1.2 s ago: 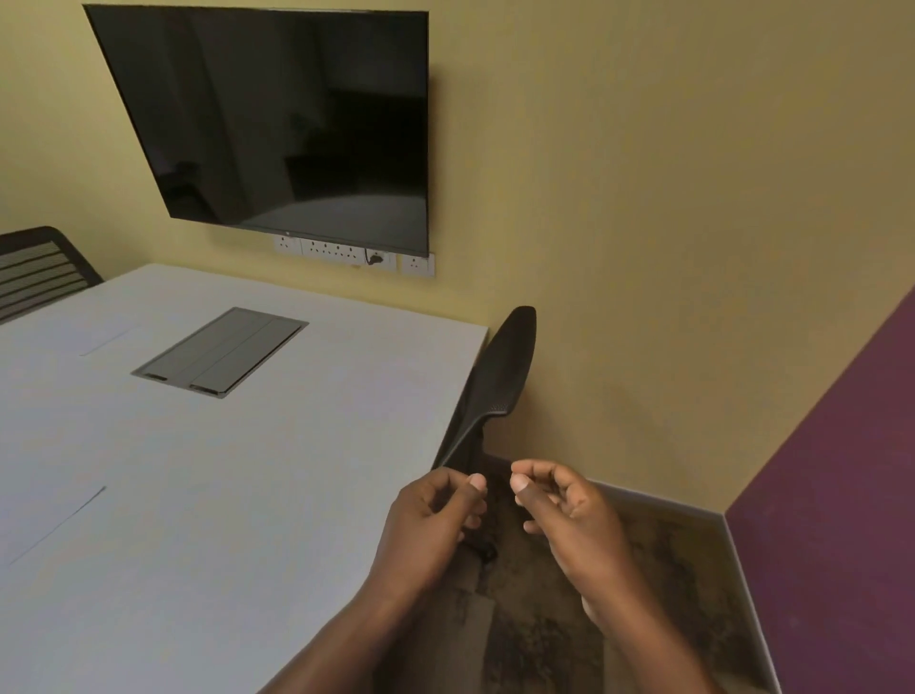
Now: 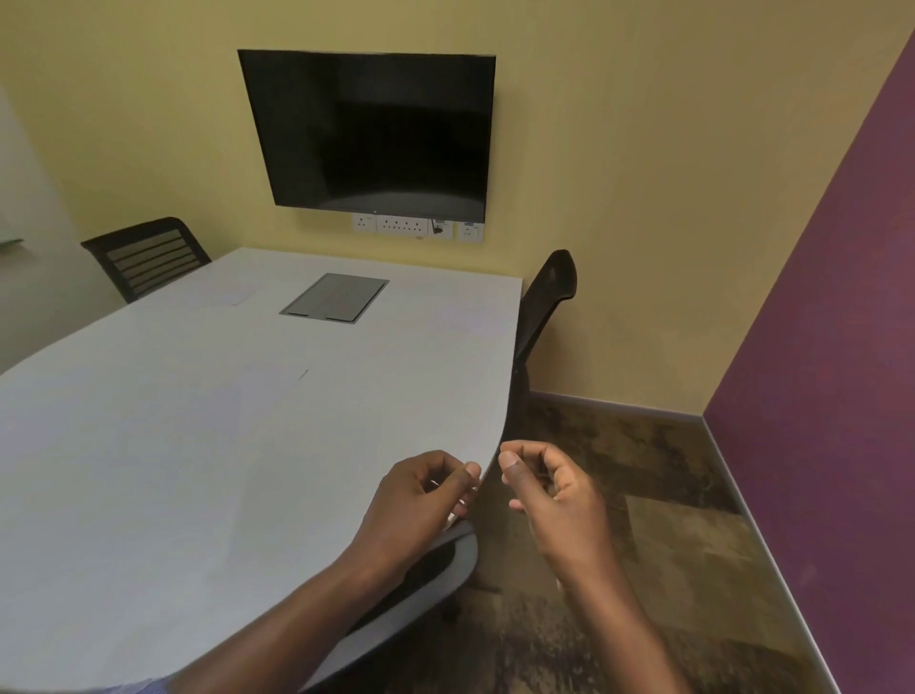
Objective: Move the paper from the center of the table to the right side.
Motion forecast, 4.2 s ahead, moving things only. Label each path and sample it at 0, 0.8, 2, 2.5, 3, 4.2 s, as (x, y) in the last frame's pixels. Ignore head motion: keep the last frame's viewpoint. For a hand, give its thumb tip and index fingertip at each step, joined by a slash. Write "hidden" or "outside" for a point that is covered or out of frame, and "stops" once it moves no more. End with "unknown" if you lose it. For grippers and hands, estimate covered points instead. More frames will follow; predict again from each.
left hand: (473, 460)/(477, 489) outside (110, 387)/(95, 402) (167, 394)/(163, 399) (193, 402)/(182, 406) (191, 383)/(190, 379)
right hand: (507, 454)/(504, 449) (6, 496)/(17, 492) (119, 386)/(137, 378) (175, 422)/(201, 408) (201, 437)/(227, 423) (217, 402)/(249, 419)

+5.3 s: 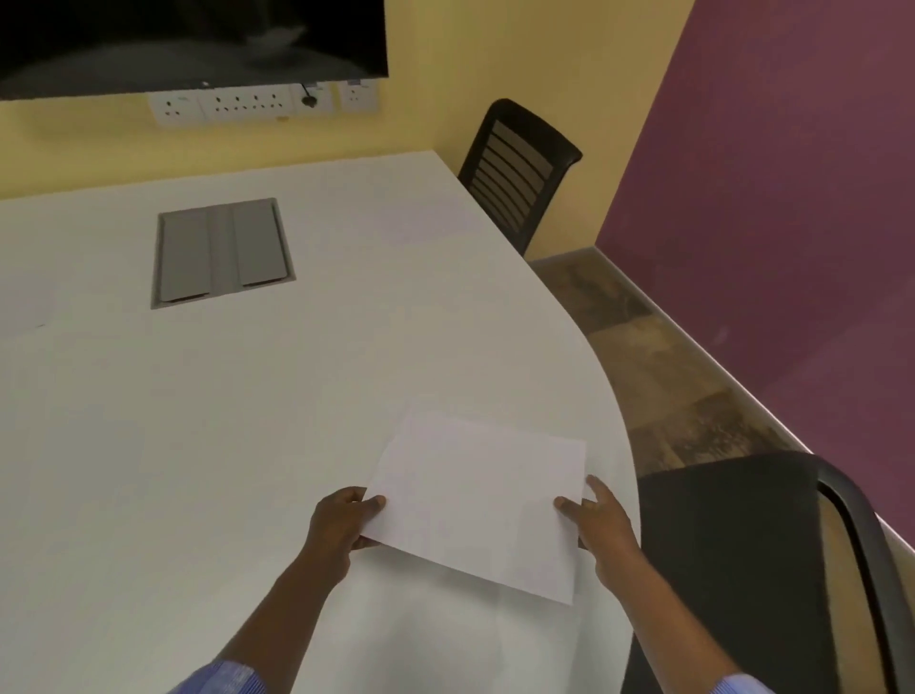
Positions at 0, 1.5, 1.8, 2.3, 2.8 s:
white sheet of paper: (479, 501) (506, 526) stops
left hand: (381, 503)/(379, 506) (475, 560)/(449, 503) (491, 554)/(457, 516) (488, 560)/(457, 510) (466, 568)/(424, 509)
right hand: (558, 501)/(588, 479) (538, 579)/(557, 527) (526, 586)/(549, 532) (531, 576)/(548, 537) (490, 563)/(514, 504)

